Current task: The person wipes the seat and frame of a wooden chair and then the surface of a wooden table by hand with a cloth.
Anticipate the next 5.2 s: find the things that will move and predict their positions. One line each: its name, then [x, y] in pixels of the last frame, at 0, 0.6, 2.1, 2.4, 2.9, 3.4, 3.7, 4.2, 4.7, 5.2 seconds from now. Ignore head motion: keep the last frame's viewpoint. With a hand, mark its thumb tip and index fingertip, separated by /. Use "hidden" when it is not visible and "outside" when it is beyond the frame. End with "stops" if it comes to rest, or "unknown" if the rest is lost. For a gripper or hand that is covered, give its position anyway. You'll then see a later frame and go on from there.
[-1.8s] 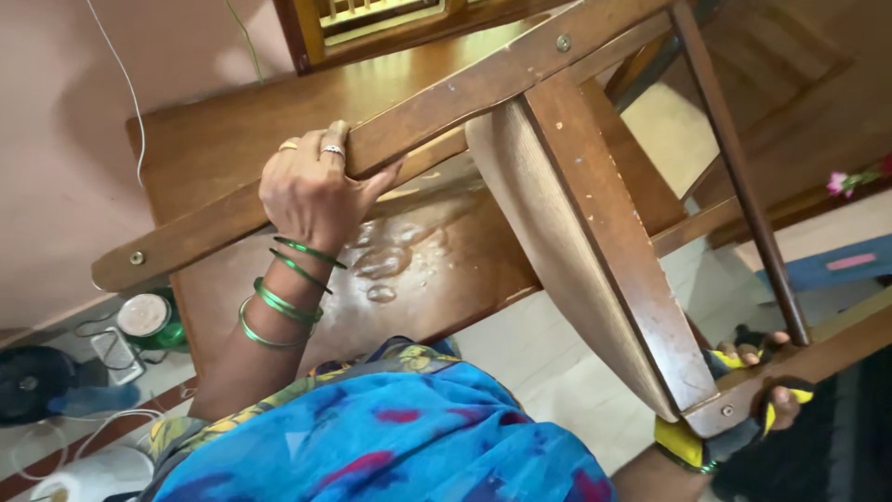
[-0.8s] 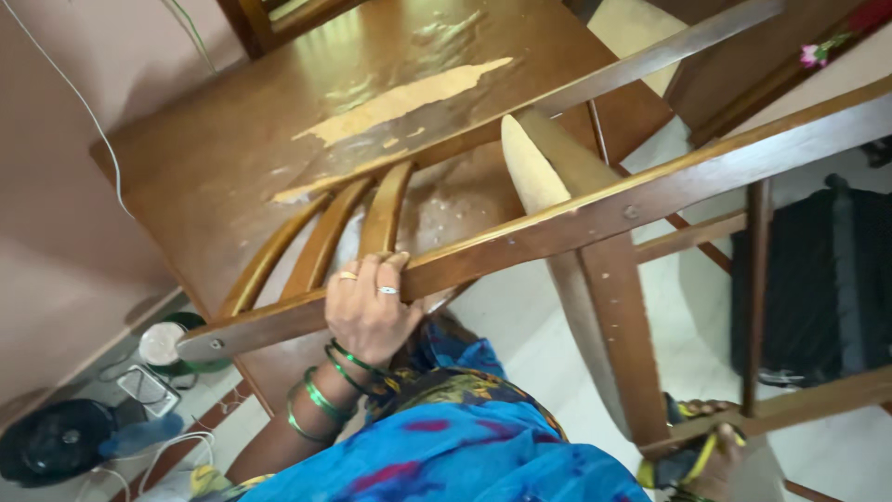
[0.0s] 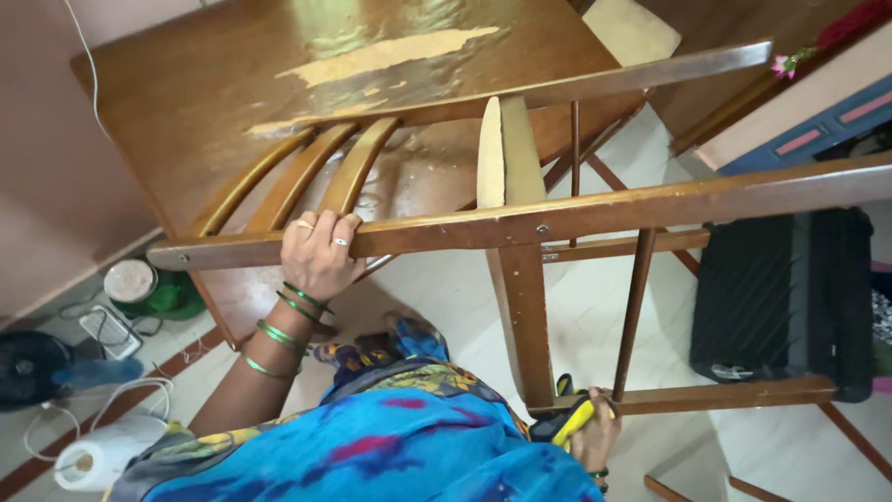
wooden chair with beige padded seat: [519, 230] [479, 213] [424, 131] [423, 133] [435, 123] [418, 87] [431, 93] [459, 94] [472, 94] [484, 103]
yellow and grey cloth: [564, 418] [563, 397] [548, 262] [531, 283] [545, 249] [600, 199] [639, 180] [683, 122] [714, 89] [717, 98]
left hand: [356, 244]/[356, 217] [300, 250]/[291, 228] [338, 260]/[318, 241] [332, 258]/[308, 227] [225, 157]/[195, 157] [244, 165]/[240, 184] [265, 205]/[257, 220] [320, 272]/[305, 279] [339, 283]/[322, 285] [357, 99]/[323, 75]
right hand: [595, 393]/[596, 391] [607, 369]/[618, 367] [580, 213]/[596, 222] [561, 237]/[588, 250] [600, 187]/[632, 163] [677, 88]/[720, 71] [704, 68]/[744, 42] [727, 16]/[754, 3] [742, 18]/[767, 2] [731, 22]/[755, 8]

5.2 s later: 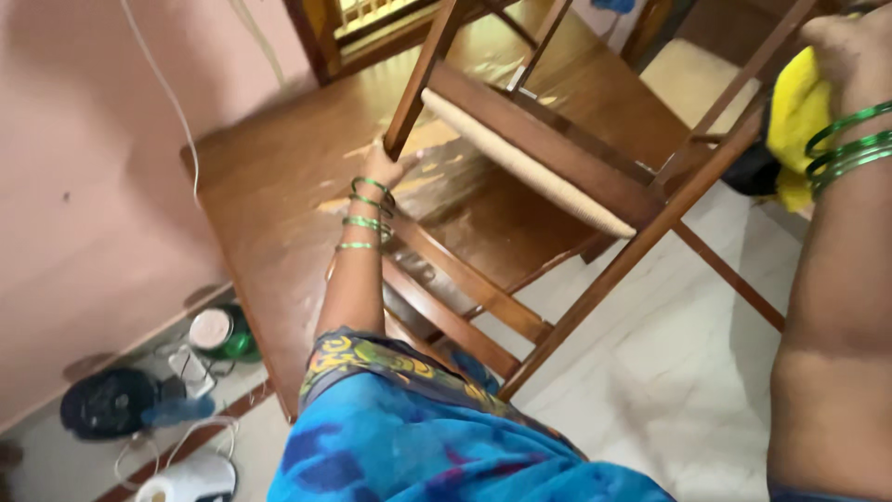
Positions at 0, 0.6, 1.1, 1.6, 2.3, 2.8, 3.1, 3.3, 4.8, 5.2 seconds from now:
wooden chair with beige padded seat: [537, 153] [577, 164] [579, 185] [549, 183] [522, 183] [522, 185] [526, 180] [537, 177] [541, 175] [529, 196]
yellow and grey cloth: [783, 132] [826, 93] [771, 143] [714, 167] [676, 224] [609, 225] [529, 232] [519, 241] [519, 249] [537, 233]
left hand: [417, 158]/[387, 139] [428, 196]/[411, 183] [500, 299]/[487, 297] [503, 307]/[485, 299] [517, 284]/[470, 233] [460, 173]/[419, 138] [445, 170]/[419, 130] [450, 174]/[424, 128] [449, 170]/[425, 132] [435, 171]/[417, 144]
right hand: [789, 59]/[815, 44] [846, 32]/[876, 23] [791, 75]/[827, 69] [741, 117]/[754, 119] [689, 168]/[731, 136] [560, 244]/[579, 209] [514, 256]/[523, 224] [496, 267]/[489, 249] [550, 245]/[541, 240] [514, 262]/[510, 257]

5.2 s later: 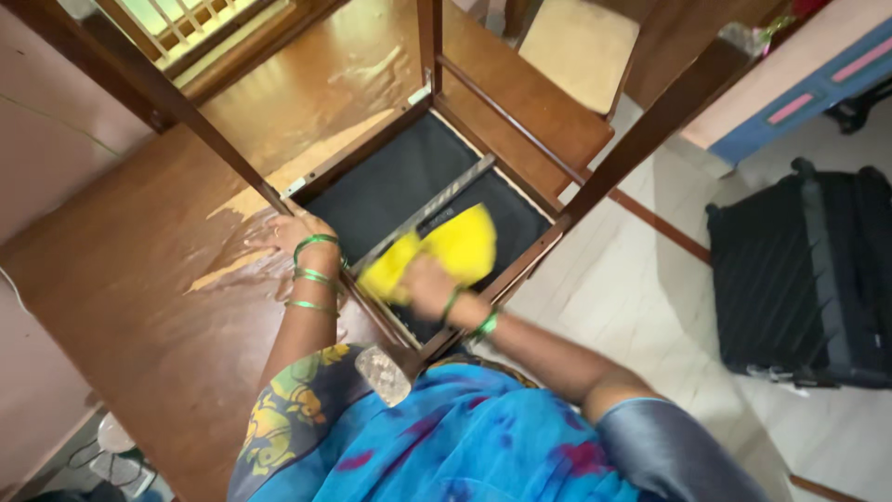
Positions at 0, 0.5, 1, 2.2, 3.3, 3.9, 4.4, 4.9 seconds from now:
yellow and grey cloth: [439, 254] [506, 200] [440, 235] [486, 221] [495, 186] [504, 189] [387, 216] [450, 136]
left hand: [307, 219]/[277, 195] [300, 223]/[269, 193] [302, 222]/[275, 197] [303, 222]/[275, 197] [306, 223]/[278, 198] [319, 230]/[261, 194] [331, 214]/[265, 191] [333, 215]/[271, 191]
right hand: [423, 291]/[418, 287] [475, 212]/[481, 192] [425, 253]/[416, 251] [466, 254]/[460, 245] [477, 214]/[475, 195] [489, 202]/[491, 186] [353, 239]/[343, 225] [439, 128]/[441, 119]

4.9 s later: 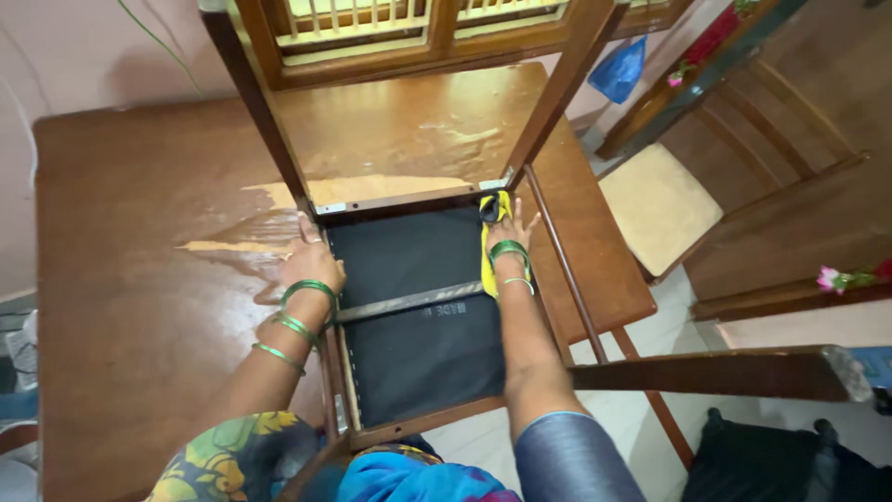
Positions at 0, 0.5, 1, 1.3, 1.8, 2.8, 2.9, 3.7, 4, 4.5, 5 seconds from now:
yellow and grey cloth: [495, 237] [396, 266] [493, 238] [434, 255] [508, 222] [461, 239] [390, 248] [476, 223] [445, 252] [463, 242] [350, 243]
left hand: [340, 261]/[294, 212] [334, 260]/[292, 211] [339, 267]/[293, 216] [340, 269]/[292, 218] [335, 275]/[292, 221] [322, 270]/[289, 221] [325, 269]/[289, 222] [322, 274]/[290, 223] [322, 272]/[286, 221] [321, 272]/[287, 222] [328, 267]/[287, 221]
right hand: [488, 226]/[495, 217] [350, 282]/[342, 274] [478, 235]/[490, 222] [402, 281]/[411, 258] [496, 240]/[515, 221] [441, 262]/[437, 241] [378, 279]/[371, 269] [476, 236]/[491, 218] [394, 266]/[400, 250] [463, 261]/[473, 229] [334, 288]/[335, 255]

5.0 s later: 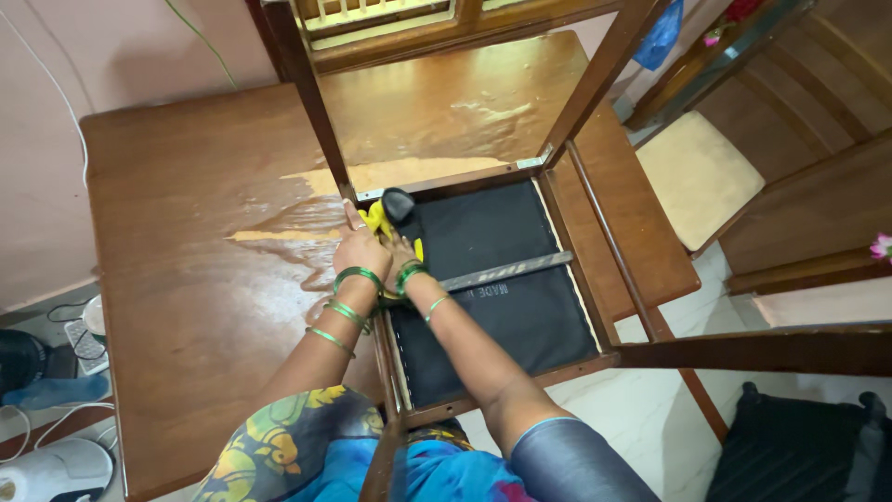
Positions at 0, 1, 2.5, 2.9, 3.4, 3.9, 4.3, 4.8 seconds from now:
yellow and grey cloth: [392, 220] [436, 254] [500, 207] [495, 248] [528, 212] [428, 238] [539, 211] [484, 219]
right hand: [378, 264]/[377, 232] [465, 238]/[466, 236] [496, 212]/[494, 193] [458, 251]/[454, 241] [517, 222]/[535, 199] [439, 258]/[421, 240] [526, 205]/[539, 199] [480, 224]/[472, 210]

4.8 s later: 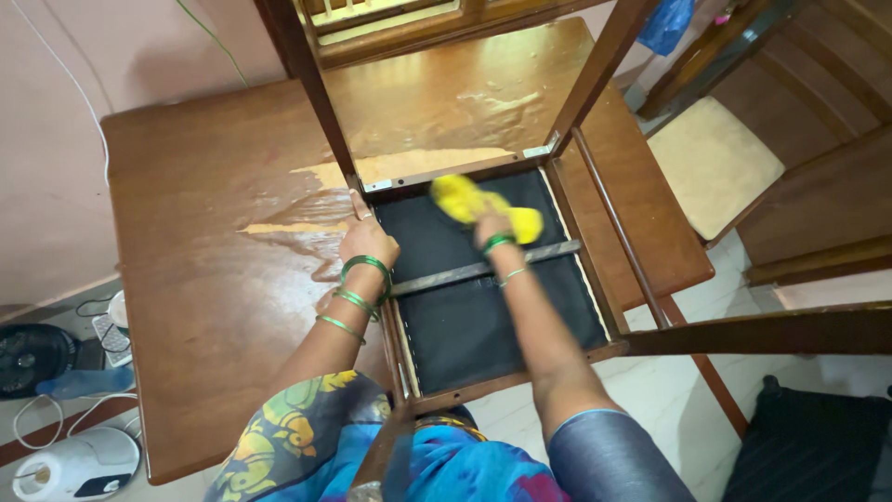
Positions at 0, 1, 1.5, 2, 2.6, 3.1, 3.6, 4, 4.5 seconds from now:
wooden chair with beige padded seat: [482, 269] [477, 274] [467, 274] [462, 279] [467, 271] [474, 267] [481, 265] [475, 266] [484, 270]
yellow and grey cloth: [484, 209] [424, 278] [446, 347] [419, 331] [413, 326] [575, 313] [410, 332] [547, 277] [483, 270]
left hand: [384, 238]/[345, 189] [377, 242]/[335, 191] [374, 243]/[326, 189] [368, 246]/[321, 196] [372, 236]/[327, 185] [381, 227]/[339, 174] stops
right hand: [479, 214]/[471, 200] [412, 300]/[391, 289] [453, 359]/[432, 354] [439, 342]/[430, 328] [426, 338]/[427, 323] [569, 292]/[582, 288] [430, 341]/[423, 321] [541, 292]/[545, 293] [480, 310]/[485, 288]

